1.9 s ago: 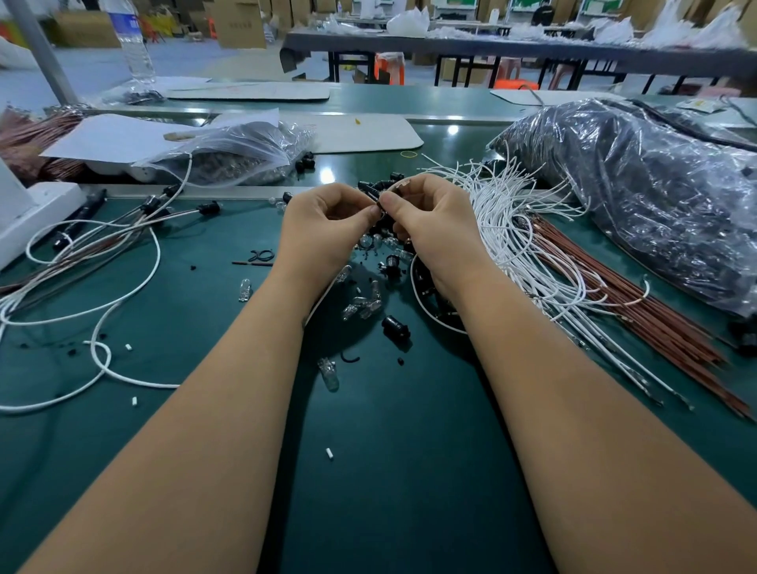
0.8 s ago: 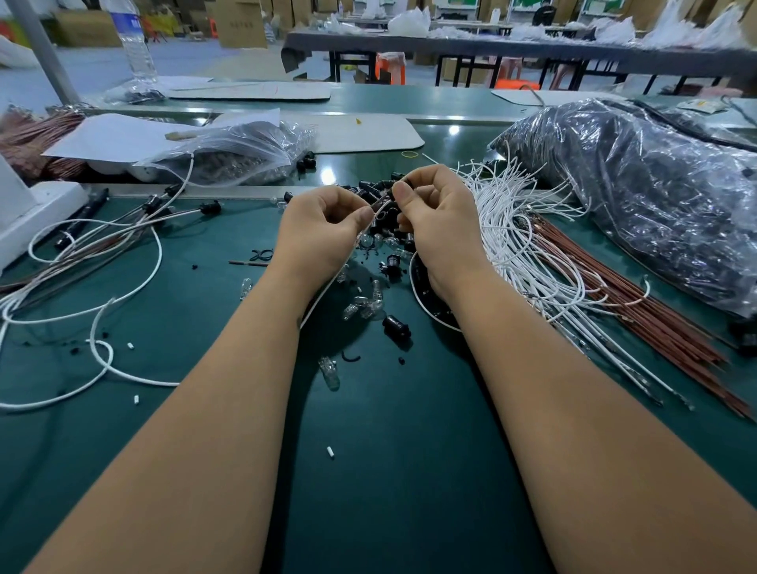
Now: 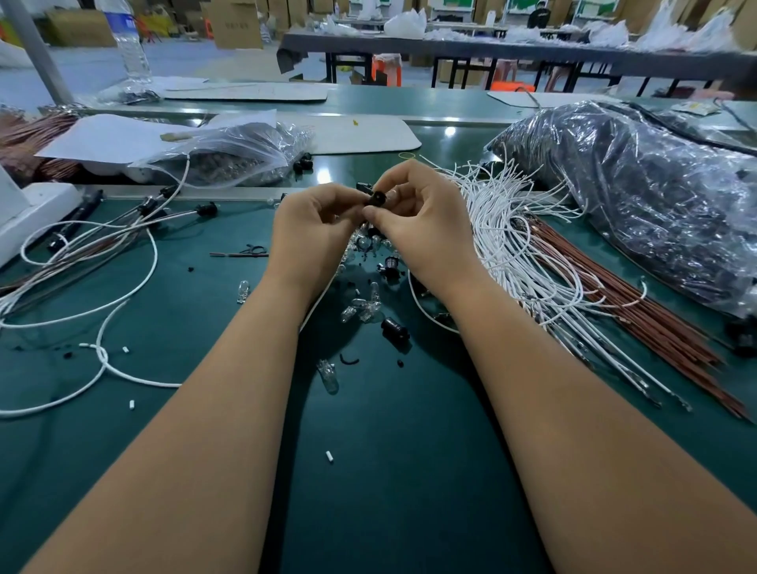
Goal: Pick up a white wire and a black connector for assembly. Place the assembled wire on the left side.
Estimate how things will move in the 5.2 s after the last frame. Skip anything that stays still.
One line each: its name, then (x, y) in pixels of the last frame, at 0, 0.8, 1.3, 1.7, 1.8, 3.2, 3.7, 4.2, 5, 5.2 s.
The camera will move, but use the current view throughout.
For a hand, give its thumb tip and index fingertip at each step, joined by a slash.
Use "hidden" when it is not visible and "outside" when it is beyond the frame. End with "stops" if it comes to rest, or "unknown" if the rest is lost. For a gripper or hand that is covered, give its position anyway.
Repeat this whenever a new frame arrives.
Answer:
white wire: (316, 304) (308, 313) (304, 306) (304, 311) (302, 315) (301, 315) (299, 315) (166, 160) hidden hidden
black connector: (377, 199) (371, 222) (354, 183) (360, 195) (363, 198) (375, 211) (378, 187) (204, 124) hidden hidden
white wire: hidden hidden hidden hidden hidden hidden hidden hidden (470, 195) (438, 203)
left hand: (367, 211)/(371, 196) (364, 223)/(377, 215) (350, 193)/(355, 176) (350, 207)/(362, 208) (347, 208)/(364, 210) (365, 217)/(369, 221) (362, 194)/(374, 193) (131, 120)/(149, 142) (357, 195)/(340, 180) (362, 198)/(367, 180)
right hand: (365, 213)/(377, 200) (372, 211)/(386, 216) (379, 213)/(371, 204) (396, 195)/(388, 189) (394, 198)/(385, 189) (388, 209)/(384, 208) (391, 185)/(387, 177) (395, 191)/(387, 182) (492, 187)/(483, 206) (422, 211)/(441, 230)

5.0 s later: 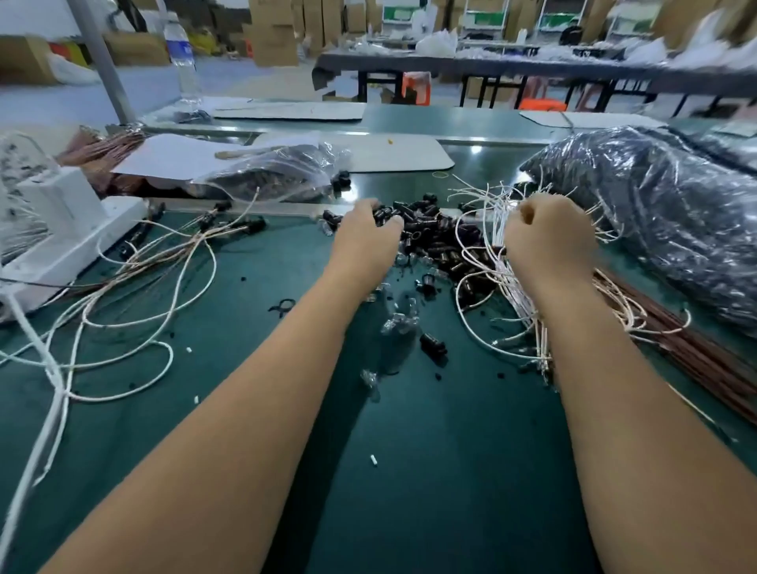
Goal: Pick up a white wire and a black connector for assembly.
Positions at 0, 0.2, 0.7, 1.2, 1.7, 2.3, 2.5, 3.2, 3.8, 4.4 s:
white wire: (503, 219) (471, 226) (431, 196) (453, 197) (410, 222) (420, 227) (418, 220) (416, 242) (457, 213) (412, 215)
left hand: (395, 216)/(378, 201) (400, 219)/(404, 202) (407, 208)/(423, 200) (392, 212)/(391, 232) (397, 221)/(402, 236) (410, 227)/(415, 230) (397, 223)/(409, 239) (411, 240)/(386, 257) (445, 277)/(430, 275) (383, 217)/(387, 207)
right hand: (525, 212)/(515, 229) (455, 233)/(473, 251) (448, 185)/(441, 199) (522, 183)/(518, 189) (431, 214)/(423, 220) (422, 224)/(419, 230) (425, 220)/(417, 222) (422, 238)/(421, 244) (457, 217)/(457, 222) (427, 216)/(424, 220)

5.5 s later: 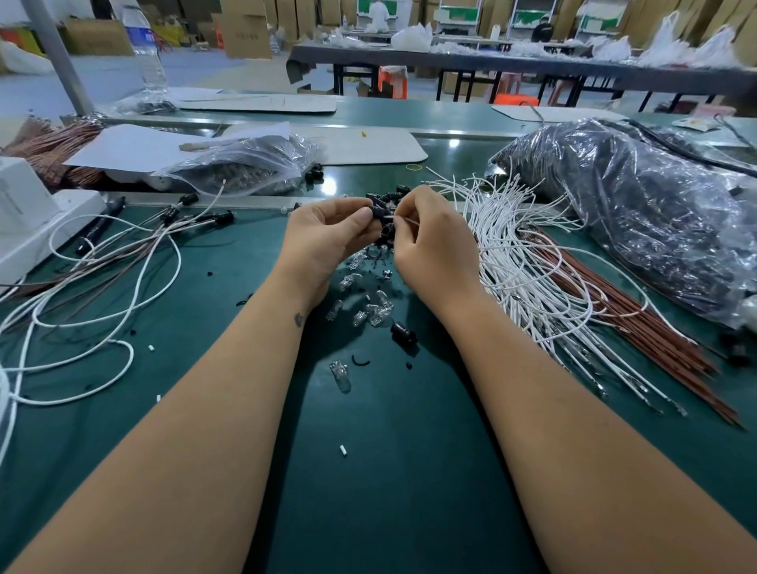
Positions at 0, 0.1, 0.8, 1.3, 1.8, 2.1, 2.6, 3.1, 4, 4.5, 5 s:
white wire: (396, 217) (397, 215) (403, 220) (387, 228) (392, 220) (394, 221) (395, 213) (391, 217) (421, 241) (408, 207) (388, 201)
black connector: (380, 212) (378, 211) (383, 217) (378, 210) (383, 219) (385, 224) (386, 211) (382, 222) (344, 227) (389, 206) (351, 212)
left hand: (367, 218)/(372, 209) (369, 219)/(370, 207) (381, 228)/(380, 211) (370, 212)/(374, 218) (379, 231)/(377, 213) (384, 233)/(383, 216) (377, 219)/(380, 207) (380, 230)/(369, 189) (352, 227)/(366, 223) (387, 222)/(395, 198) (341, 211)/(363, 200)
right hand: (397, 215)/(399, 215) (397, 213)/(398, 215) (402, 216)/(405, 222) (390, 227)/(388, 230) (394, 219)/(392, 222) (400, 218)/(397, 222) (397, 213)/(398, 223) (394, 215)/(392, 231) (406, 242)/(427, 249) (394, 208)/(393, 216) (393, 203)/(391, 218)

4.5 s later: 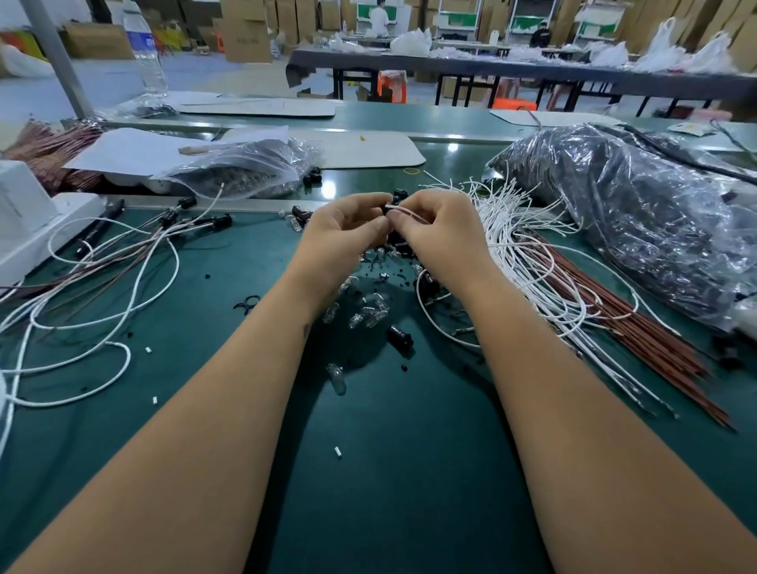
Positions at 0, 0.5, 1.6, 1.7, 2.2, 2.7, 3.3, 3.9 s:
white wire: (405, 211) (384, 205) (378, 240) (379, 234) (375, 221) (382, 213) stops
black connector: (386, 209) (347, 216) hidden hidden (350, 224) (353, 212) (362, 213) (367, 215)
left hand: (384, 226)/(391, 202) (338, 214)/(359, 204) (375, 243)/(366, 247) (375, 233)/(365, 242) (336, 215)/(349, 226) (350, 222)/(350, 207) (354, 223)/(359, 209) (360, 225)/(365, 208)
right hand: (390, 212)/(389, 220) (389, 207)/(387, 222) (381, 238)/(378, 240) (380, 231)/(377, 236) (389, 223)/(380, 225) (394, 219)/(390, 220) (389, 222)/(385, 223) (392, 223)/(388, 225)

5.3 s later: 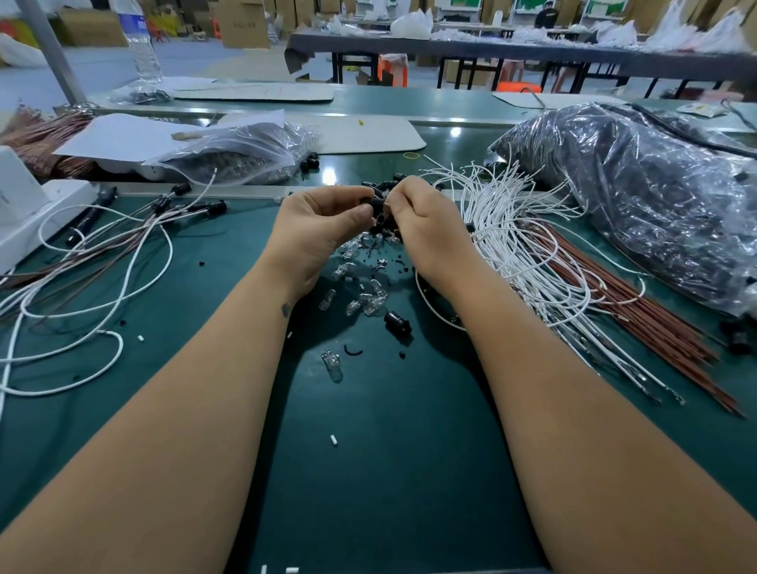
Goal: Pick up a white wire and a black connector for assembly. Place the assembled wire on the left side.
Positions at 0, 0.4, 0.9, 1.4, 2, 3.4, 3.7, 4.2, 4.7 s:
white wire: (388, 204) (388, 204) (392, 207) (434, 186) (446, 167) hidden hidden hidden hidden
black connector: (375, 206) (374, 201) (381, 207) (367, 196) (357, 191) (335, 182) (359, 189) (348, 183) (358, 182)
white wire: hidden hidden hidden hidden hidden (399, 192) (373, 214) (372, 207) (377, 203)
left hand: (369, 217)/(371, 197) (367, 213)/(366, 197) (373, 218)/(374, 200) (363, 205)/(361, 193) (362, 198)/(361, 191) (339, 181)/(331, 178) (359, 185)/(356, 182) (336, 176)/(343, 183) (349, 178)/(356, 183)
right hand: (392, 195)/(389, 211) (387, 206)/(389, 210) (396, 195)/(393, 213) (438, 160)/(438, 188) (458, 173)/(461, 181) (462, 181)/(454, 205) (378, 218)/(370, 209) (383, 212)/(372, 211) (387, 202)/(377, 215)

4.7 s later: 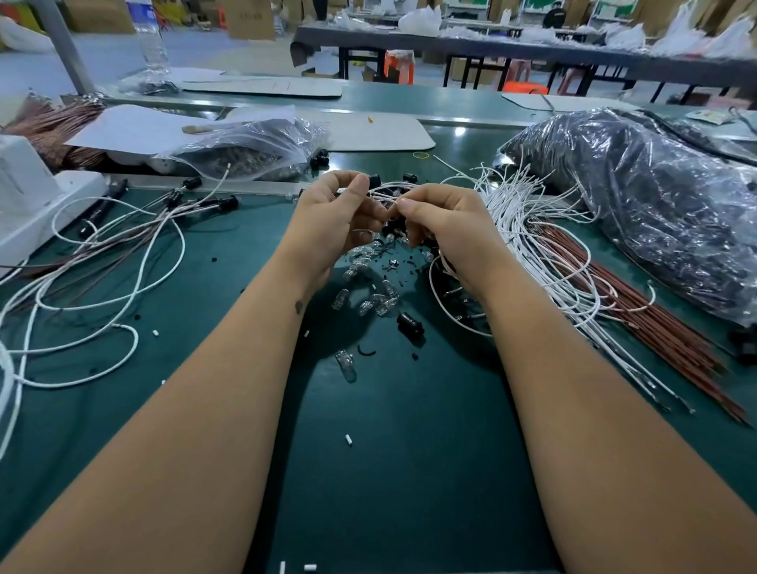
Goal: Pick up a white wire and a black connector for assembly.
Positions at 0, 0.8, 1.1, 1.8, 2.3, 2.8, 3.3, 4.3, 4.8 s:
black connector: (373, 182) (367, 200) (372, 195) (392, 206) (387, 208) (385, 210) (366, 214) (365, 195) (372, 194)
white wire: (390, 204) (385, 217) (397, 199) (409, 206) (401, 203) (392, 202) stops
left hand: (364, 178)/(370, 184) (367, 202)/(367, 202) (361, 199)/(368, 195) (375, 209)/(384, 203) (376, 214)/(384, 207) (374, 212)/(379, 206) (355, 209)/(379, 214) (357, 197)/(370, 191) (364, 205)/(369, 190)
right hand: (401, 204)/(391, 217) (399, 213)/(393, 222) (413, 200)/(407, 209) (410, 197)/(407, 203) (406, 196)/(410, 211) (403, 200)/(408, 215) (399, 205)/(390, 202) (402, 204)/(398, 205) (402, 203)/(397, 205)

